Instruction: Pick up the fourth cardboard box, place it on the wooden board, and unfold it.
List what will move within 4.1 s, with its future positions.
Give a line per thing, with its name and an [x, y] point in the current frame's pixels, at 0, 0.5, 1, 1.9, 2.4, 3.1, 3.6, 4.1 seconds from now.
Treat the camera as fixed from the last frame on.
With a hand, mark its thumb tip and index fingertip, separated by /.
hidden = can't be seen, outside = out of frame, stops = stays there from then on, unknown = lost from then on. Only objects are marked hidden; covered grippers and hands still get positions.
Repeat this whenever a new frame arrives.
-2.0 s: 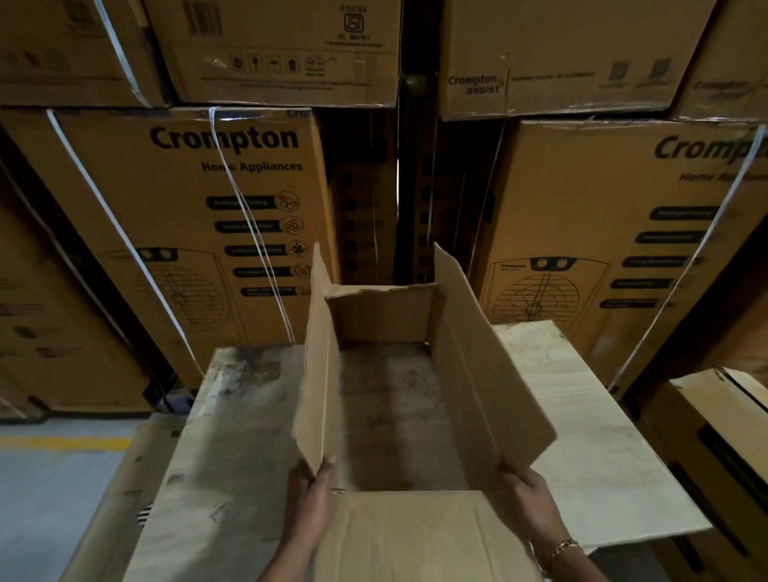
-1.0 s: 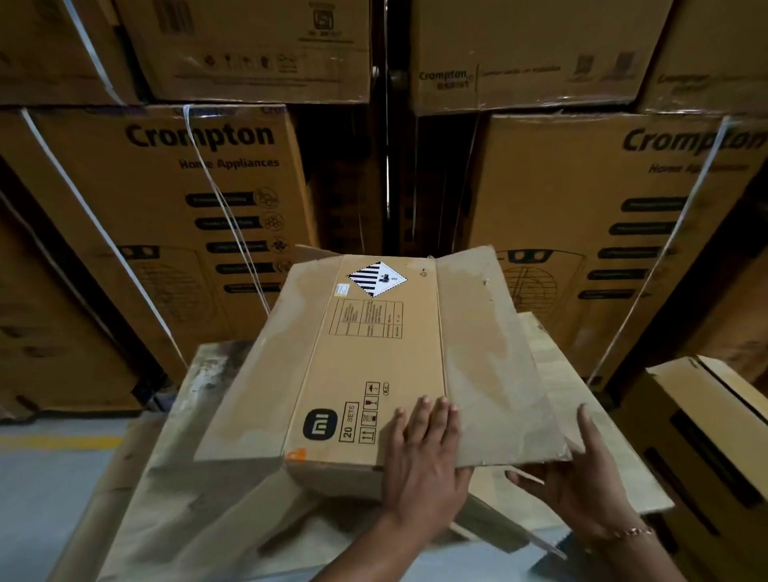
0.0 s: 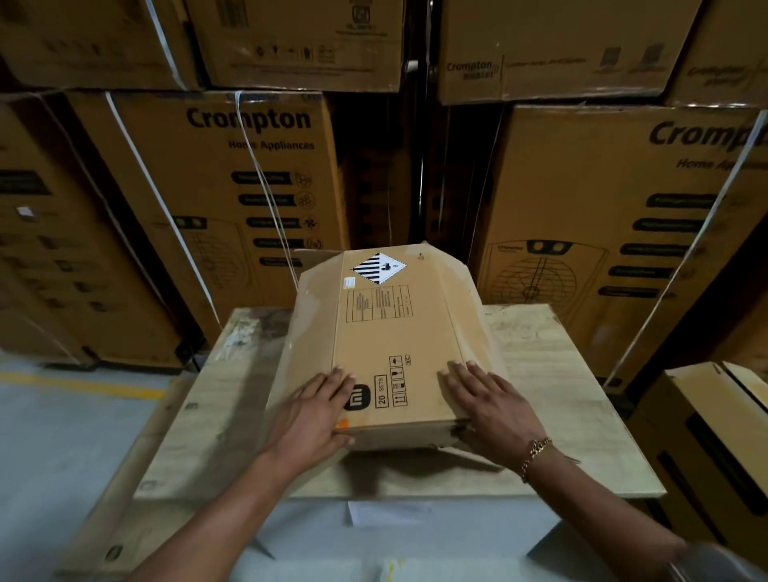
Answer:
tan Mi cardboard box with hazard label: [384, 348] [401, 381] [420, 324] [412, 402] [412, 406] [299, 398] [64, 430] outside
left hand: [359, 436]/[354, 368] [315, 503]/[345, 455] [288, 391]/[314, 360] [325, 513]/[308, 493] [304, 459]/[295, 486] [108, 525]/[121, 544] outside outside
right hand: [453, 434]/[444, 369] [502, 466]/[466, 429] [544, 374]/[514, 350] [505, 501]/[525, 476] [530, 461]/[537, 486] [432, 445]/[445, 471] [185, 457]/[218, 478] [94, 432]/[125, 458]

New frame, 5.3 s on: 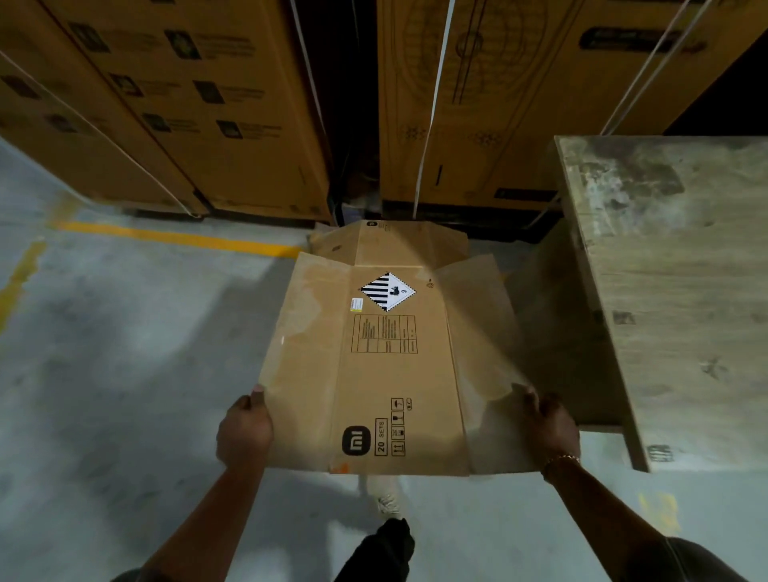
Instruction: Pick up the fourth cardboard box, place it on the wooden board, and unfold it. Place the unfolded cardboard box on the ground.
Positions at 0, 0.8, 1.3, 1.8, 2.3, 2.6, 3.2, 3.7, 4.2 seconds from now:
tan Mi cardboard box with hazard label: [394, 350] [374, 421] stops
left hand: [253, 387]/[251, 404] [296, 384]/[289, 383] [321, 370]/[311, 350] [616, 286]/[587, 243] outside outside outside outside outside
right hand: [531, 390]/[527, 411] [450, 392]/[464, 381] [465, 397]/[481, 376] outside outside outside outside outside outside

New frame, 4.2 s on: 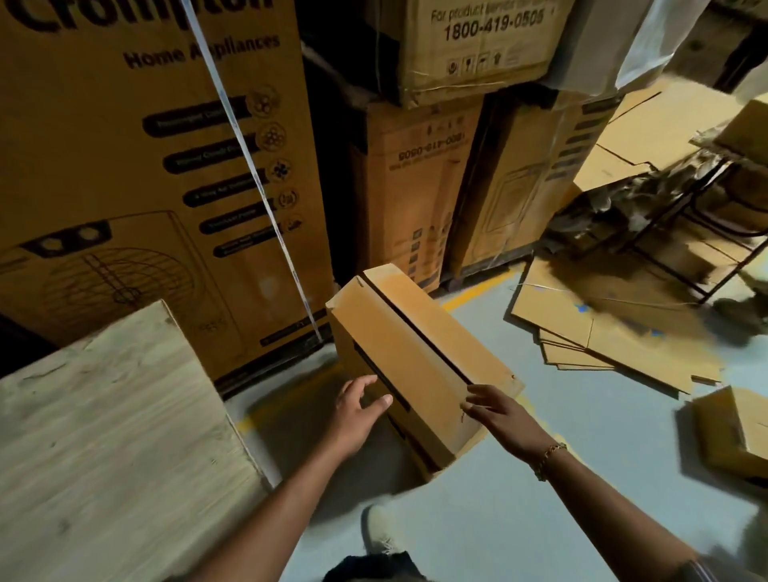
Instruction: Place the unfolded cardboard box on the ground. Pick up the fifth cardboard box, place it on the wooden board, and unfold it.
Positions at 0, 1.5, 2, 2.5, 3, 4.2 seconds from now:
orange-brown Crompton cardboard box: [418, 358] [398, 340] [194, 470] outside outside outside
left hand: [388, 394]/[378, 376] [431, 387]/[405, 401] outside outside outside unknown
right hand: [464, 405]/[464, 390] [470, 333]/[456, 321] [312, 462]/[288, 411] outside/[30, 541] outside outside

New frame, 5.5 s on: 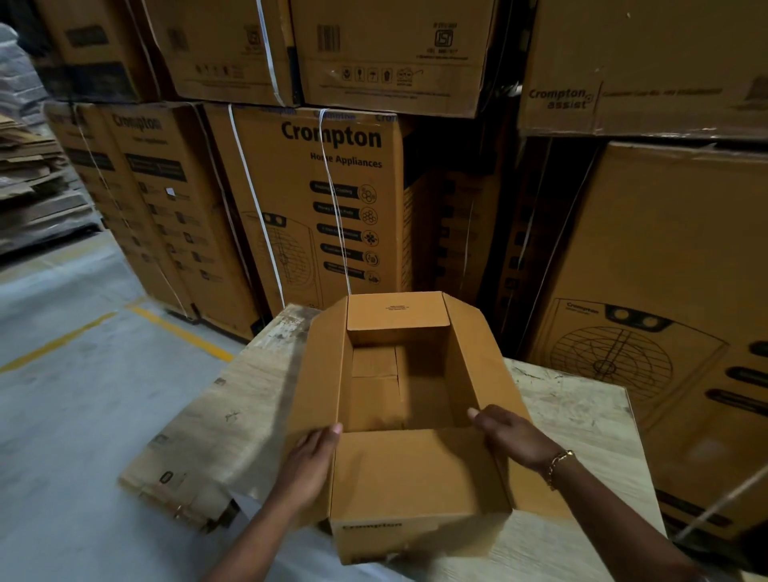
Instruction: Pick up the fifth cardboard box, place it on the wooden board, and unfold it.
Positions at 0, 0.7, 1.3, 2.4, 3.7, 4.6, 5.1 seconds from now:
orange-brown Crompton cardboard box: [408, 420] [412, 424] [403, 421] [408, 384] [411, 410] [460, 383] [448, 384]
left hand: [344, 423]/[335, 422] [361, 443]/[356, 483] [381, 526]/[345, 461] [350, 388]/[333, 351] [362, 471]/[332, 430] [400, 459]/[393, 457] [426, 400]/[413, 410]
right hand: [466, 407]/[472, 425] [511, 405]/[509, 439] [462, 527]/[494, 436] [401, 301]/[411, 279] [487, 490]/[498, 453] [456, 410]/[475, 386] [497, 431]/[539, 399]

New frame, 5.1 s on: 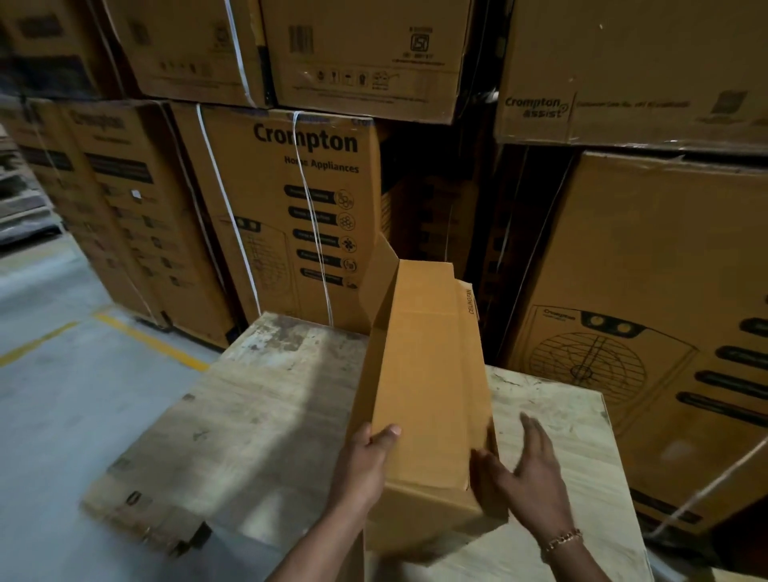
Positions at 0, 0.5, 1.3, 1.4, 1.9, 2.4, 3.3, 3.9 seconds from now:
orange-brown Crompton cardboard box: [426, 402] [449, 413] [390, 393] [391, 390] [392, 396] [391, 402] [397, 428] [391, 429]
left hand: [403, 420]/[390, 429] [367, 416]/[382, 432] [299, 406]/[284, 420] [340, 390]/[316, 380] [398, 406]/[368, 358] [398, 389]/[372, 354] [408, 421]/[376, 379] [371, 480]/[363, 446]
right hand: [476, 450]/[519, 415] [472, 445]/[490, 401] [381, 438]/[391, 411] [379, 446]/[390, 426] [384, 435]/[396, 424] [391, 423]/[401, 417] outside [375, 488]/[440, 454]

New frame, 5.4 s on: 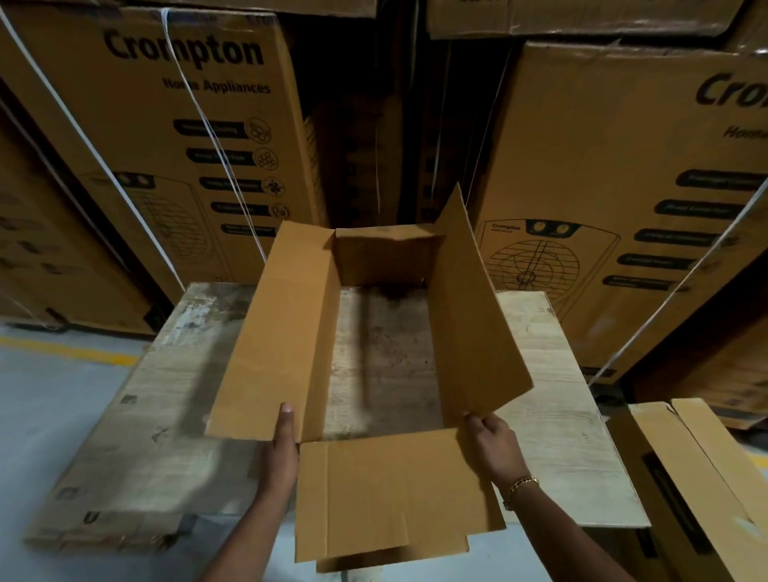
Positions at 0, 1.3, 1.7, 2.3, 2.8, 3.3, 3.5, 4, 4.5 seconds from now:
orange-brown Crompton cardboard box: [382, 372] [382, 338] [373, 335] [348, 401] [363, 431] [368, 423] [368, 421] [369, 423] [356, 421]
left hand: [288, 401]/[299, 418] [384, 469]/[375, 371] [316, 434]/[312, 361] [237, 536]/[283, 490] outside/[244, 530] [246, 531]/[234, 512] [243, 528]/[234, 528] [244, 507]/[247, 512] [201, 513]/[202, 508]
right hand: [467, 414]/[463, 430] [501, 403]/[504, 379] [410, 443]/[442, 368] [420, 528]/[396, 473] outside/[451, 565] [472, 568]/[503, 546] [481, 560]/[502, 549] [474, 522]/[472, 532] [491, 539]/[483, 539]

